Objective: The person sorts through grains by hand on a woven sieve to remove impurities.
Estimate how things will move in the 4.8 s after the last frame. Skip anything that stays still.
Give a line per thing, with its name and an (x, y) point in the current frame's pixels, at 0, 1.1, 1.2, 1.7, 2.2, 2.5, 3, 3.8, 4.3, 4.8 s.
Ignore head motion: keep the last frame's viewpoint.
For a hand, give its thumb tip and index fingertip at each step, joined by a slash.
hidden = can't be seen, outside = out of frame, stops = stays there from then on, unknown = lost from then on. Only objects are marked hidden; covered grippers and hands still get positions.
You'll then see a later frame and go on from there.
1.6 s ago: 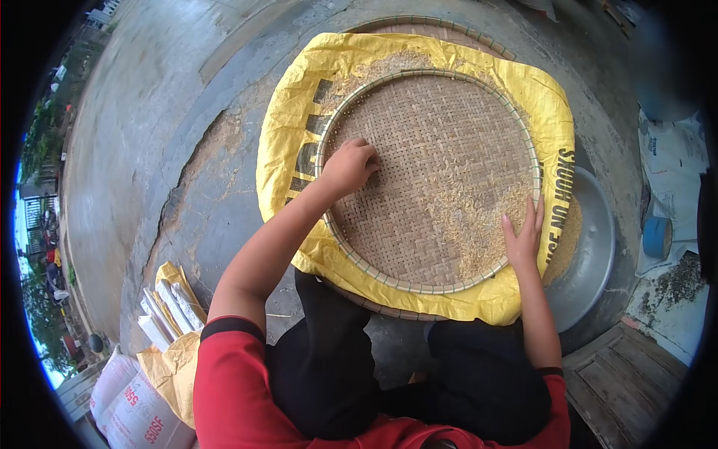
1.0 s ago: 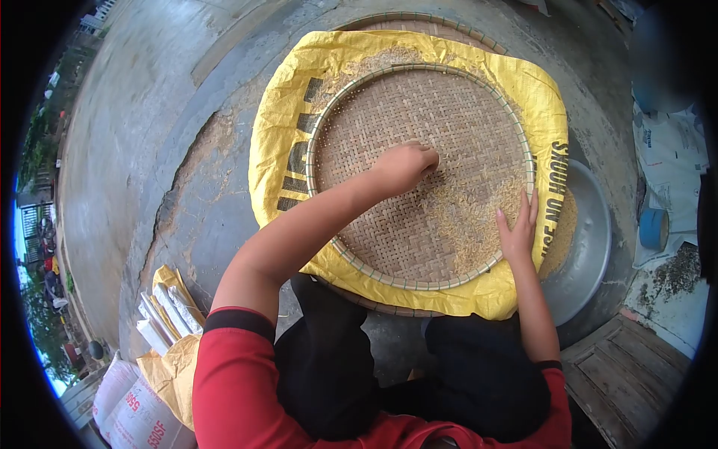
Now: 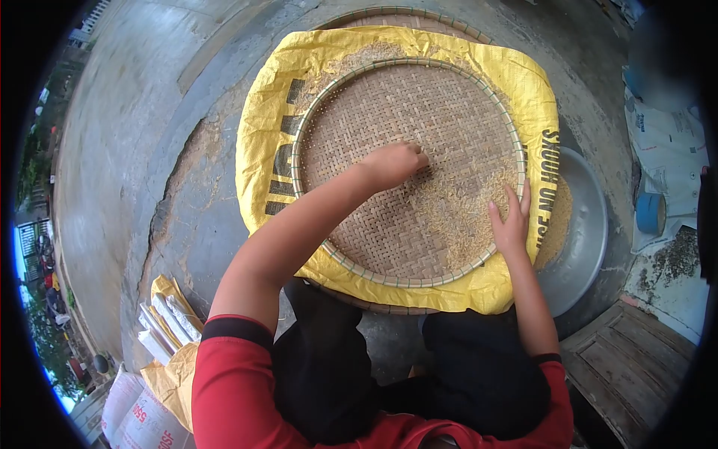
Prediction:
loose golden rice grains: (462, 212) (532, 229) (532, 229) (460, 211) (460, 212) (459, 214) (460, 213) (458, 208) stops
left hand: (412, 167)/(419, 164) (503, 180)/(510, 173) (566, 202)/(585, 184) (410, 172)/(414, 160) (425, 171)/(422, 166) (551, 160)/(546, 161) (417, 159)/(416, 151) (424, 148)/(415, 142) (496, 121)/(495, 112) (425, 142)/(425, 133)

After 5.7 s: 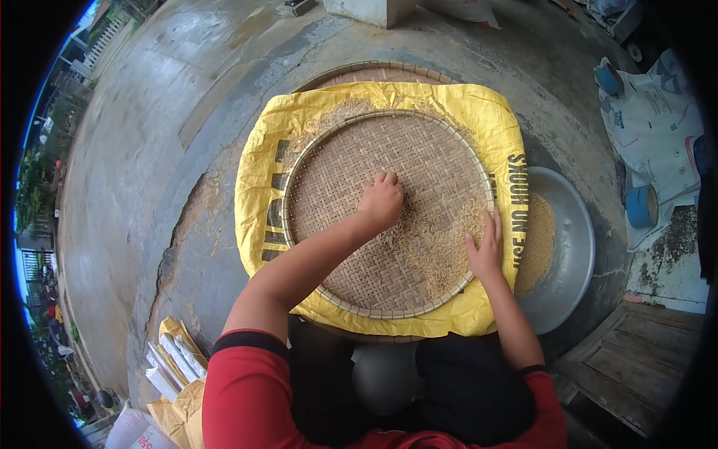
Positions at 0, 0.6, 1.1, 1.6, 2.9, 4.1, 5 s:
left hand: (396, 202)/(394, 194) (504, 202)/(506, 196) (399, 196)/(405, 186) (403, 192)/(407, 184) (410, 201)/(413, 195) (403, 212)/(400, 202) (415, 182)/(414, 172)

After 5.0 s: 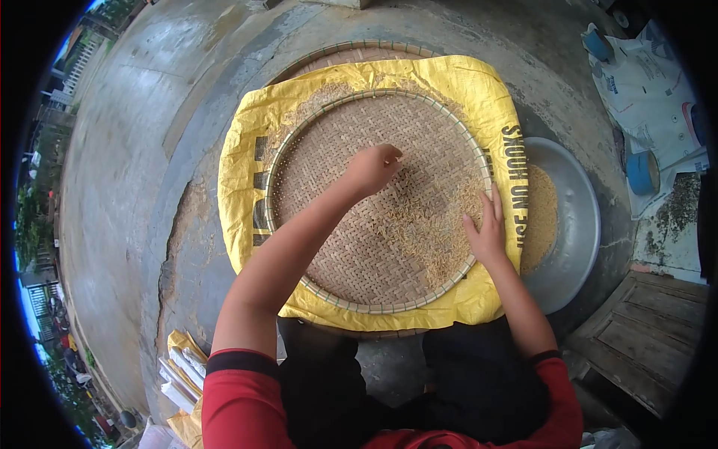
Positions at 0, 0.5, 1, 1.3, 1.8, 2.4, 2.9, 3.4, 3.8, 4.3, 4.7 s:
left hand: (402, 165)/(401, 155) (405, 184)/(405, 171) (401, 171)/(399, 167) (398, 170)/(397, 165) (403, 174)/(408, 163) (447, 166)/(445, 155) (401, 200)/(402, 193) (402, 201)/(405, 195) (403, 202)/(403, 197) (453, 185)/(461, 172) (400, 179)/(406, 169)

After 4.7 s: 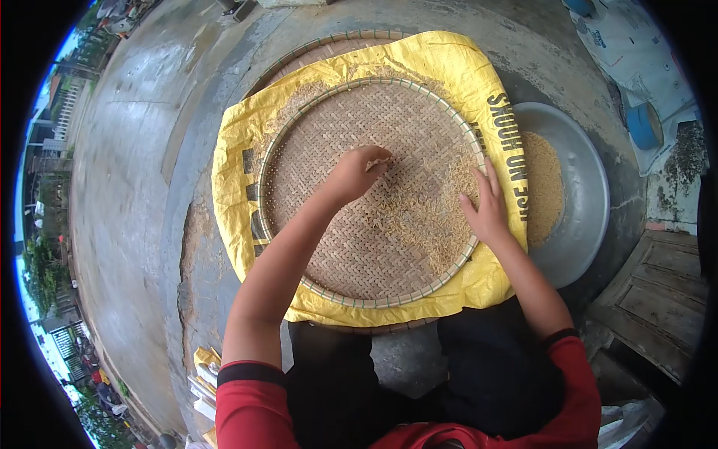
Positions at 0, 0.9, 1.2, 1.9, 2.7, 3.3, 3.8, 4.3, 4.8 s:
loose golden rice grains: (431, 214) (433, 213) (435, 213) (438, 215) (451, 217) (436, 214) (433, 212) (430, 216) (435, 212)
left hand: (386, 169)/(390, 158) (388, 177)/(386, 172) (385, 182)/(388, 174) (394, 176)/(393, 168) (457, 180)/(456, 176) (391, 178)/(389, 169) (396, 183)/(394, 175) (452, 165)/(443, 166) (402, 185)/(399, 176)
right hand: (464, 196)/(475, 168) (530, 187)/(546, 171) (535, 189)/(552, 175) (495, 199)/(517, 175) stops

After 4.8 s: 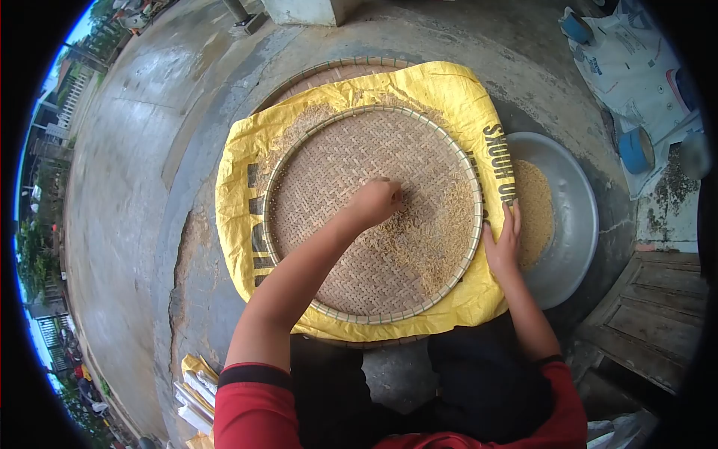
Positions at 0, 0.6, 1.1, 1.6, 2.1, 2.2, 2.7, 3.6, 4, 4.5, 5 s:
left hand: (399, 208)/(397, 200) (425, 209)/(424, 204) (414, 206)/(412, 197) (425, 216)/(419, 209) (412, 205)/(414, 196) (405, 212)/(406, 203) (404, 211)/(404, 204) (375, 226)/(373, 218) (376, 228)/(376, 222) (380, 231)/(380, 222) (421, 213)/(424, 207)

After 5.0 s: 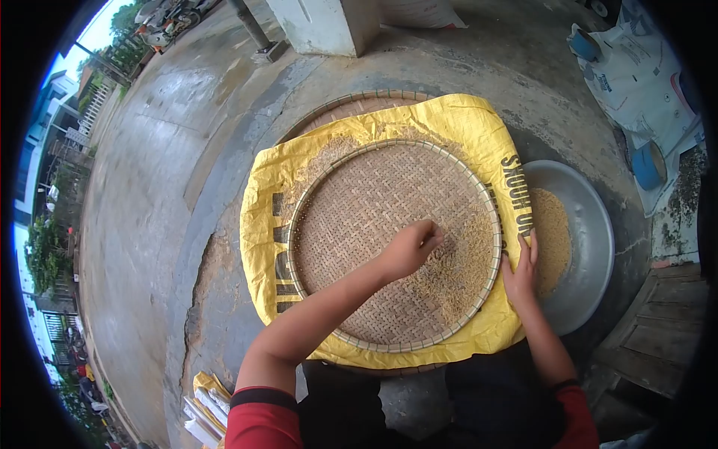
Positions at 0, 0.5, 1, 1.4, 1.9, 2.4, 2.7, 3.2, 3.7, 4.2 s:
loose golden rice grains: (451, 273) (451, 271) (448, 273) (449, 273) (451, 273) (471, 281) (471, 281) (445, 280) stops
left hand: (442, 245)/(445, 240) (399, 263)/(404, 251) (395, 262)/(394, 255) (391, 263)/(391, 257) (390, 266)/(389, 259) (482, 253)/(486, 242) (450, 223)/(444, 217) (369, 261)/(368, 249) (386, 273)/(387, 257) (386, 266)/(385, 259)
right hand: (505, 257)/(520, 236) (506, 257)/(527, 232) (521, 252)/(553, 240) (518, 254)/(546, 238) (517, 255)/(543, 237) stops

